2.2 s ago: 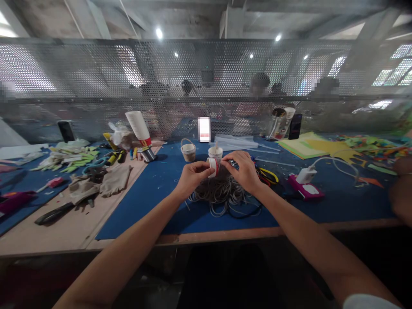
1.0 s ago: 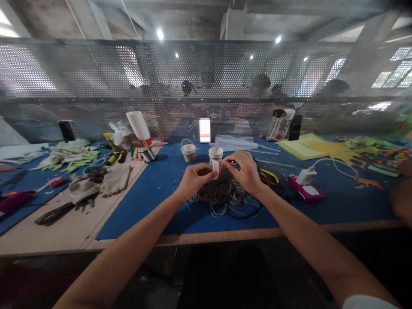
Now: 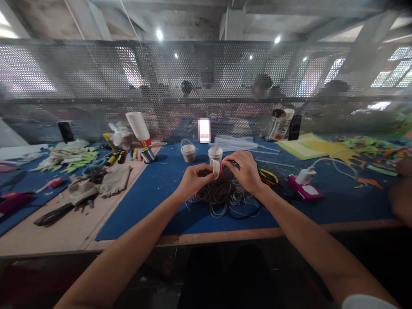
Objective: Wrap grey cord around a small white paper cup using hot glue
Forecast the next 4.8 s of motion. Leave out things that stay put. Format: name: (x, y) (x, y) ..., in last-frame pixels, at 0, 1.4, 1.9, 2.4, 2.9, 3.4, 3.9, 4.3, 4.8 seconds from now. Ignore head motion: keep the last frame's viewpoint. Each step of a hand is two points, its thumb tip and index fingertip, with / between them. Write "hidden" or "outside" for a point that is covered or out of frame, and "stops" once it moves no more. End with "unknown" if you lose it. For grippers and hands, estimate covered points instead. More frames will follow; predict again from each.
white paper cup wrapped in grey cord: (220, 171) (222, 173) (222, 173) (223, 173) (222, 174) (218, 160) (215, 161) stops
left hand: (218, 175)/(218, 174) (219, 176)/(218, 176) (218, 177)/(218, 177) (219, 177)/(219, 176) (219, 176)/(219, 176) (210, 166)/(211, 164) (208, 164)/(209, 163) (212, 166)/(211, 166) (211, 168)/(211, 167)
right hand: (225, 162)/(225, 163) (224, 163)/(224, 164) (224, 163)/(224, 164) (226, 162)/(225, 163) (224, 162)/(224, 163) (223, 163)/(223, 152) (221, 169)/(220, 152) (223, 167)/(221, 166) (222, 166)/(220, 167)

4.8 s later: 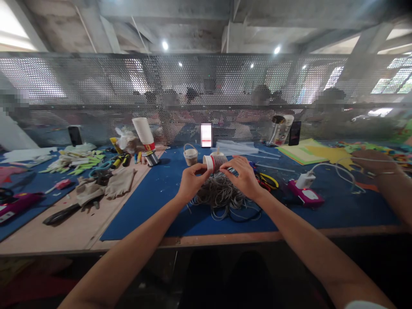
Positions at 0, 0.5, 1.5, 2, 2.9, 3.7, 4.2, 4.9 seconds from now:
white paper cup wrapped in grey cord: (215, 163) (218, 161) (222, 164) (222, 165) (222, 166) stops
right hand: (223, 170)/(221, 170) (227, 164)/(227, 151) (223, 169)/(225, 156) (226, 167)/(225, 157) (223, 170)/(225, 158) (221, 172)/(222, 161) stops

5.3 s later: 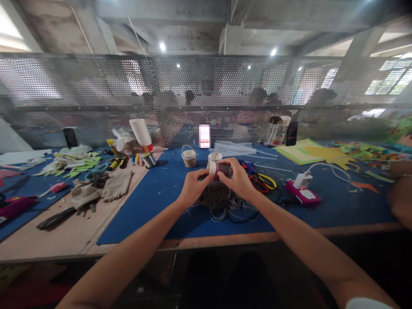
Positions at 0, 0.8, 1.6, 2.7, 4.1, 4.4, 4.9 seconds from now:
left hand: (214, 175)/(218, 172) (210, 172)/(209, 173) stops

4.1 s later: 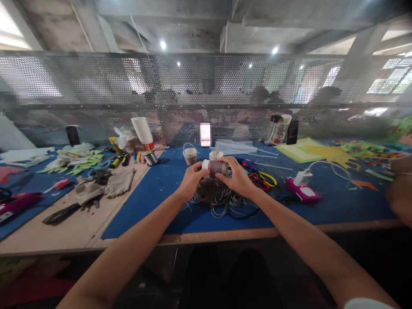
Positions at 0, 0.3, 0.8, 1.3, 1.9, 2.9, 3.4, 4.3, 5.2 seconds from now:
left hand: (210, 172)/(210, 169) (210, 172)/(210, 170) (211, 172)/(209, 171) (212, 170)/(211, 169) (213, 172)/(212, 169) (212, 172)/(211, 170) (211, 169)/(211, 169) (208, 166)/(211, 167) (205, 163)/(205, 162)
right hand: (218, 175)/(218, 161) (218, 174)/(218, 161) (219, 174)/(218, 161) (219, 172)/(219, 160) (219, 173)/(219, 160) (219, 173)/(219, 161) (219, 172)/(219, 161) (221, 169)/(221, 158) (254, 157)/(257, 162)

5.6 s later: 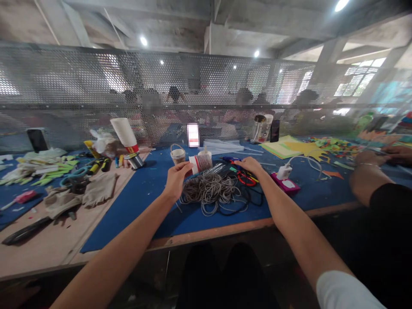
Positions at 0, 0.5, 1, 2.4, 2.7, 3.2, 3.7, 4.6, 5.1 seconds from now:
white paper cup wrapped in grey cord: (200, 162) (198, 162) (197, 159) (206, 160) (200, 160) (194, 158) (192, 155) stops
blue hot glue gun: (237, 160) (232, 137) (222, 144) (226, 144) (235, 141) (215, 157) (213, 160) stops
right hand: (235, 162)/(241, 167) (236, 143)/(238, 147) (223, 153)/(223, 154) (214, 160)/(221, 148) (227, 150)/(227, 149) (212, 165)/(212, 168) (209, 169)/(212, 171) stops

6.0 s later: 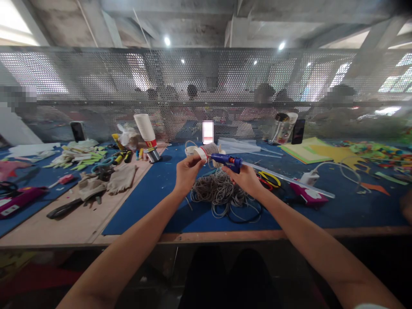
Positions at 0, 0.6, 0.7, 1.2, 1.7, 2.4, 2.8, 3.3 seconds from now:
white paper cup wrapped in grey cord: (207, 152) (206, 153) (206, 153) (207, 155) (208, 160) (210, 158) (210, 160) (213, 161)
blue hot glue gun: (228, 161) (227, 161) (227, 161) (227, 162) (233, 153) (245, 150) (248, 157) (245, 162)
right hand: (223, 169)/(226, 172) (224, 169)/(227, 172) (224, 169)/(227, 172) (223, 169)/(227, 174) (232, 159)/(234, 164) (245, 157)/(244, 160) (247, 160)/(252, 168) (246, 163)/(251, 166)

